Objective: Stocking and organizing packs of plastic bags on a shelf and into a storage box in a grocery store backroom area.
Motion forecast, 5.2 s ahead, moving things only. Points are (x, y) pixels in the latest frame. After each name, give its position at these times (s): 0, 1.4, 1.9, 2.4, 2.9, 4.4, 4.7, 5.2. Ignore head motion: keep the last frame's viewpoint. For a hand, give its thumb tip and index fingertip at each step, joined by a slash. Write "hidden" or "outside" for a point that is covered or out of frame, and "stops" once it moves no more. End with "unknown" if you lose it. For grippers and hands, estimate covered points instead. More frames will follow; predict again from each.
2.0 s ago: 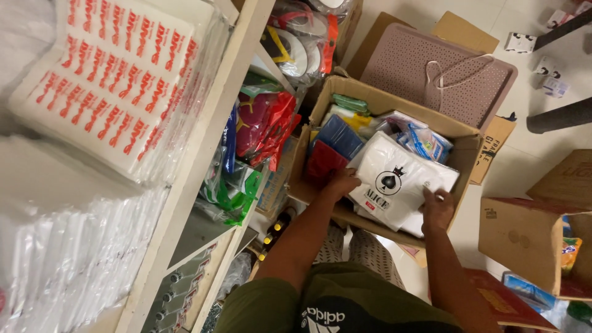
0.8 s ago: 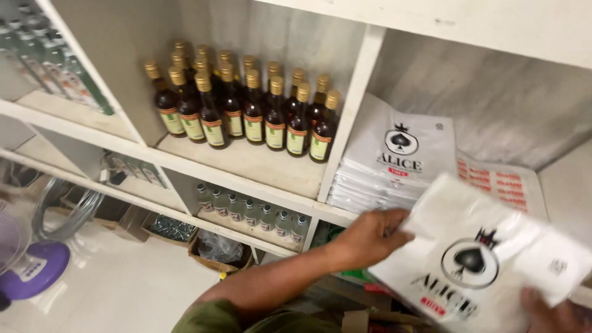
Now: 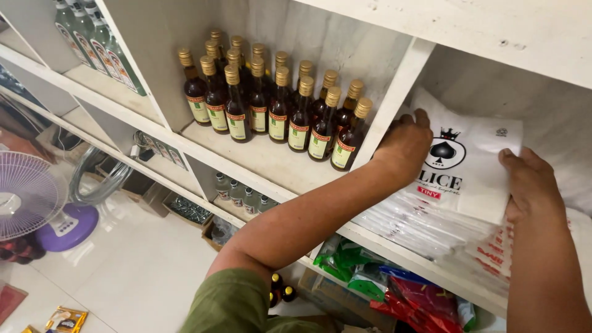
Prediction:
white ALICE plastic bag pack: (455, 159) (458, 167) (453, 167) (460, 174) (467, 170) stops
left hand: (409, 153)/(415, 110) (436, 155)/(425, 122) (438, 159)/(425, 136) (451, 192)/(433, 156) (490, 239)/(502, 227) outside outside outside
right hand: (504, 152)/(498, 149) (485, 160)/(501, 140) (486, 168)/(501, 150) (532, 179)/(531, 163) outside outside outside outside

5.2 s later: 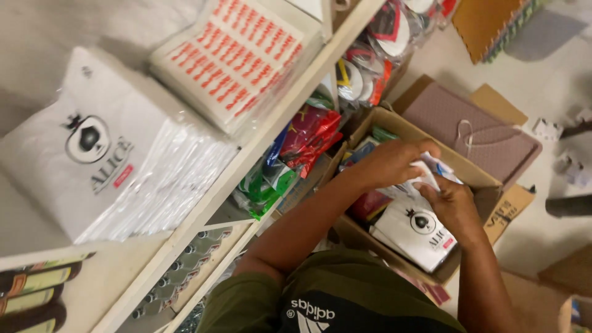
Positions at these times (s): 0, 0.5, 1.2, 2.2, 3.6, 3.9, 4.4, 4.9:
white ALICE plastic bag pack: (421, 176) (389, 164) (342, 162) (324, 158) (12, 165) (51, 172) (45, 164) (48, 159)
left hand: (420, 173)/(435, 154) (322, 167)/(321, 134) (309, 154)/(313, 149) (268, 181)/(264, 154) outside (16, 194)/outside (31, 192)/outside (37, 189)/(18, 190)
right hand: (418, 190)/(422, 175) (419, 161)/(413, 155) (400, 137)/(412, 111) (389, 137)/(389, 127) (60, 84)/(59, 76) (78, 99)/(79, 90) (84, 106)/(89, 96) (95, 104)/(98, 91)

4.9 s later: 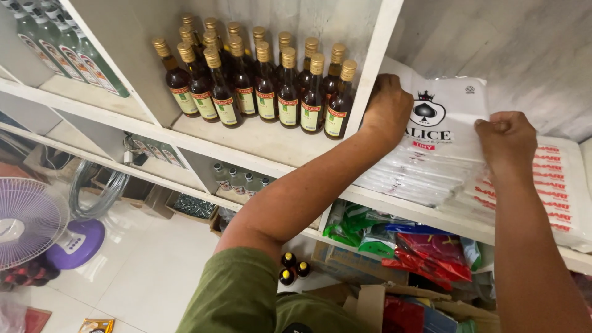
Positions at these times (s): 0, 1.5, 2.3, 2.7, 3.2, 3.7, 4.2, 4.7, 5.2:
white ALICE plastic bag pack: (435, 114) (353, 112) stops
white ALICE plastic bag pack: outside outside outside outside outside outside outside outside (528, 322)
left hand: (393, 109)/(387, 99) (499, 179)/(514, 164) outside outside outside outside outside (499, 315)/(513, 269) (463, 280)/(472, 270)
right hand: (480, 125)/(489, 123) outside outside outside outside outside outside outside outside

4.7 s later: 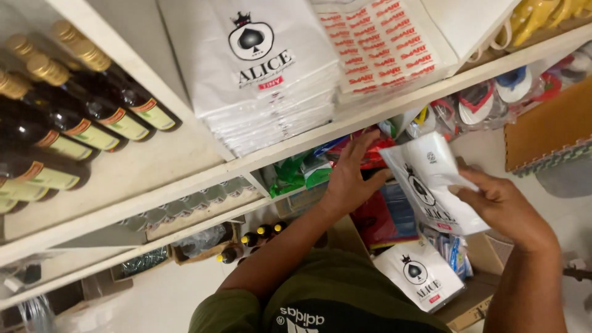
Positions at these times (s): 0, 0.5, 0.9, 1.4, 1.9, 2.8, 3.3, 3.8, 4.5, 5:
white ALICE plastic bag pack: (431, 187) (405, 164) (304, 40) (234, 18) (244, 26) (249, 32) (256, 39) stops
left hand: (386, 176)/(375, 133) (346, 173)/(348, 158) (218, 45)/(192, 7) (159, 2)/outside (183, 28)/(163, 15) (210, 50)/(192, 30) (264, 122)/(245, 88) (276, 145)/(281, 139) (288, 155)/(289, 145) (384, 221)/(386, 223)
right hand: (456, 196)/(450, 178) (450, 149)/(447, 127) (366, 20)/outside outside (280, 2)/outside (247, 0)/outside (352, 43)/(349, 13) (297, 119)/(292, 119) (348, 118)/(340, 121) (478, 266)/(472, 264)

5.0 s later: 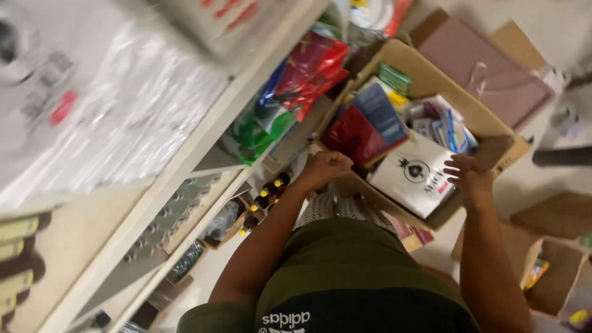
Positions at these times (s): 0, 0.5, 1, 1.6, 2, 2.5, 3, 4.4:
white ALICE plastic bag pack: (413, 174) (431, 177) (428, 175) (438, 168) (445, 126) (364, 99) (338, 129) outside
left hand: (347, 165)/(351, 165) (385, 182)/(381, 178) (401, 169)/(395, 160) (416, 166)/(407, 138) (436, 139)/(437, 126) (329, 118)/(337, 100) (296, 174)/(315, 159) outside
right hand: (460, 159)/(454, 159) (457, 189)/(460, 185) (462, 169)/(474, 154) (475, 169)/(474, 163) (494, 129)/(496, 116) (408, 105)/(405, 84) (318, 190)/(310, 155) unknown

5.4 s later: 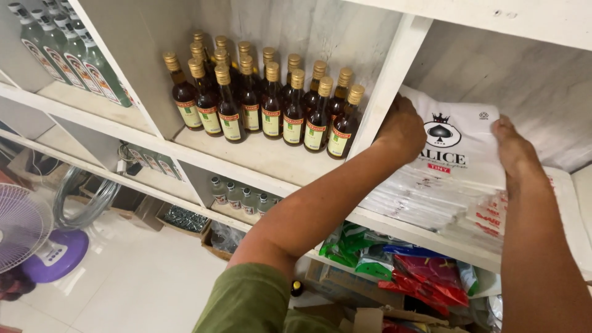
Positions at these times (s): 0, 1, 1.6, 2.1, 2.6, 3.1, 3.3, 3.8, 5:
white ALICE plastic bag pack: (450, 139) (453, 141) (470, 143) (378, 125) stops
white ALICE plastic bag pack: outside outside outside outside outside outside outside outside (533, 130)
left hand: (405, 138)/(403, 121) (440, 125)/(414, 96) (466, 143)/(446, 108) outside outside outside outside outside (458, 113)/(462, 82)
right hand: (498, 121)/(504, 117) (497, 129)/(497, 126) outside/(576, 243) outside outside outside outside outside (585, 152)/(569, 150)

